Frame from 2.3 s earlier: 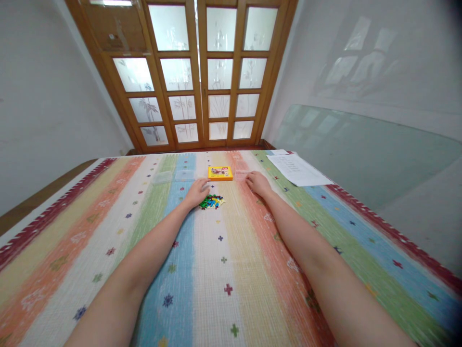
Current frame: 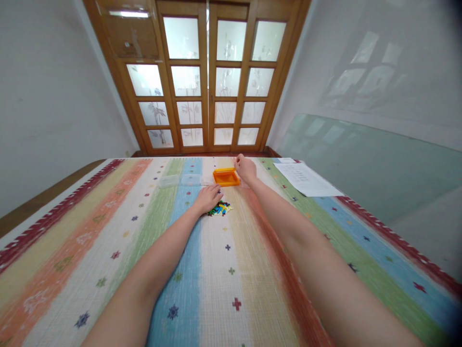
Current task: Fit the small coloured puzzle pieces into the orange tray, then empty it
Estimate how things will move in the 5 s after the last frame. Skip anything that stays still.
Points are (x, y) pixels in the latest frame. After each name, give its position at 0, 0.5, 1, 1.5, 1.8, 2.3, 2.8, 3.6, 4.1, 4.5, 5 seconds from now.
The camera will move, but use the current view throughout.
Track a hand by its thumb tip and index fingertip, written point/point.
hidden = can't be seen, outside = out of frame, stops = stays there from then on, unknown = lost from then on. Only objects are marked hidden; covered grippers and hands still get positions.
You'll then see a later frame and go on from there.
left hand: (222, 195)/(223, 189) (223, 193)/(223, 188) (220, 193)/(222, 190) (221, 194)/(223, 192) (221, 194)/(223, 191) (221, 191)/(222, 188) (222, 191)/(223, 188) (221, 191)/(223, 187) (212, 186)/(215, 185) (196, 183)/(200, 182) (200, 184)/(198, 177)
right hand: (237, 163)/(236, 162) (229, 181)/(226, 176) (234, 167)/(233, 161) (247, 177)/(244, 178) (250, 185)/(249, 185) (247, 188)/(244, 187) (244, 189)/(240, 186) (241, 187)/(237, 188) (240, 186)/(237, 181) (211, 185)/(209, 178) (207, 184)/(204, 176)

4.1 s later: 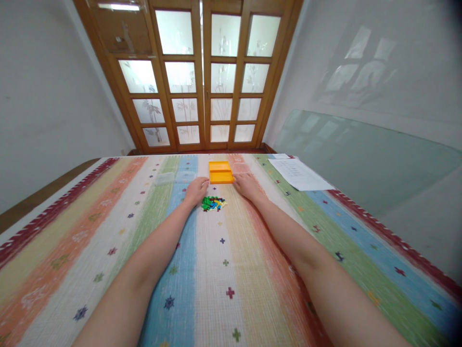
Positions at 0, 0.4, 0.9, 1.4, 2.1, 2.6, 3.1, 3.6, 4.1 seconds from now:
left hand: (207, 183)/(210, 181) (192, 180)/(195, 179) (195, 180)/(194, 174) (203, 180)/(200, 177) (201, 185)/(206, 177) (197, 185)/(199, 176) (197, 185)/(200, 184) (203, 188)/(204, 183) (203, 188)/(204, 184)
right hand: (236, 182)/(232, 177) (206, 181)/(205, 175) (202, 181)/(199, 173) (206, 183)/(205, 178) (218, 172)/(214, 170) (220, 174)/(217, 170) (217, 180)/(216, 181) (215, 182)/(215, 184) (215, 183)/(215, 185)

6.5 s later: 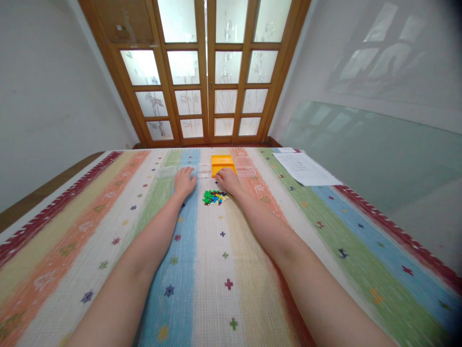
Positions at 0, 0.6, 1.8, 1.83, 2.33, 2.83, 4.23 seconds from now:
clear hinged plastic box: (188, 171) (187, 172) (202, 169) (201, 169) (210, 173) (186, 172) (187, 170)
left hand: (194, 177)/(194, 170) (185, 181)/(188, 171) (203, 175)/(200, 162) (203, 175)/(199, 162) (200, 183)/(205, 167) (183, 174)/(182, 160) (190, 179)/(190, 176)
right hand: (218, 176)/(217, 178) (218, 174)/(217, 176) (205, 176)/(205, 178) (205, 176)/(205, 178) (221, 165)/(218, 168) (221, 167)/(217, 168) (217, 169)/(217, 175)

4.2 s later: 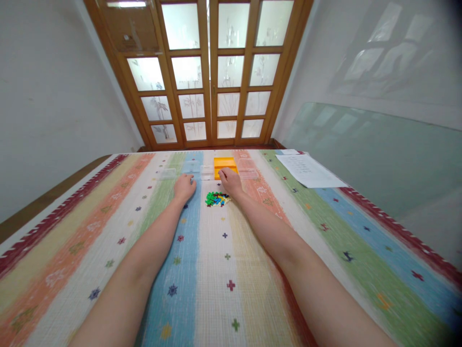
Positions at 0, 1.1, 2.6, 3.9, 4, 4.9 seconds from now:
left hand: (193, 181)/(194, 177) (173, 177)/(169, 168) (189, 187)/(191, 179) (188, 186)/(188, 175) (180, 183)/(179, 172) (185, 179)/(178, 167)
right hand: (220, 171)/(219, 177) (219, 173)/(218, 177) (213, 181)/(212, 179) (220, 176)/(217, 174) (222, 176)/(219, 173) (211, 178)/(208, 172)

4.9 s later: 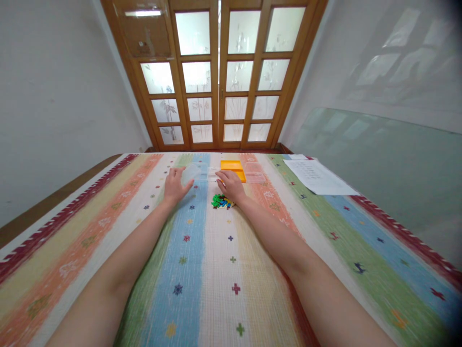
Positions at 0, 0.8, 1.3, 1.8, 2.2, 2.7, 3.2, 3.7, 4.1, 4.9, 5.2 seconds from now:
clear hinged plastic box: (180, 175) (204, 183) (215, 187) (214, 184) (216, 187) (217, 187) (216, 186) (216, 186) (216, 185) (212, 183) (189, 177)
left hand: (192, 181)/(186, 169) (208, 185)/(203, 175) (207, 194)/(210, 175) (202, 193)/(209, 176) (211, 194)/(214, 177) (211, 194)/(213, 176) (210, 194)/(212, 176) (209, 192)/(212, 176) (209, 192)/(211, 176) (206, 189)/(208, 175) (185, 178)/(183, 167)
right hand: (218, 180)/(215, 175) (212, 187)/(207, 184) (226, 174)/(223, 173) (223, 175)/(221, 176) (225, 174)/(225, 179) (226, 174)/(226, 181) (225, 174)/(226, 181) (224, 174)/(225, 183) (224, 174)/(225, 184) (221, 177)/(220, 177) (222, 177)/(220, 174)

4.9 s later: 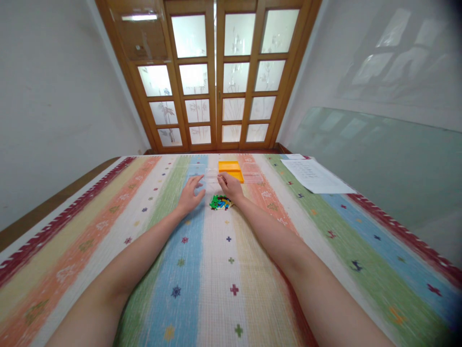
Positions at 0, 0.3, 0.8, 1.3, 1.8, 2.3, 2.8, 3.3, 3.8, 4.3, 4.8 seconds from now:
clear hinged plastic box: (209, 184) (187, 178) (171, 178) (173, 176) stops
left hand: (203, 191)/(205, 176) (183, 179)/(180, 168) (167, 183)/(162, 175) (176, 186)/(175, 182) (185, 189)/(184, 181) (187, 190)/(186, 184) stops

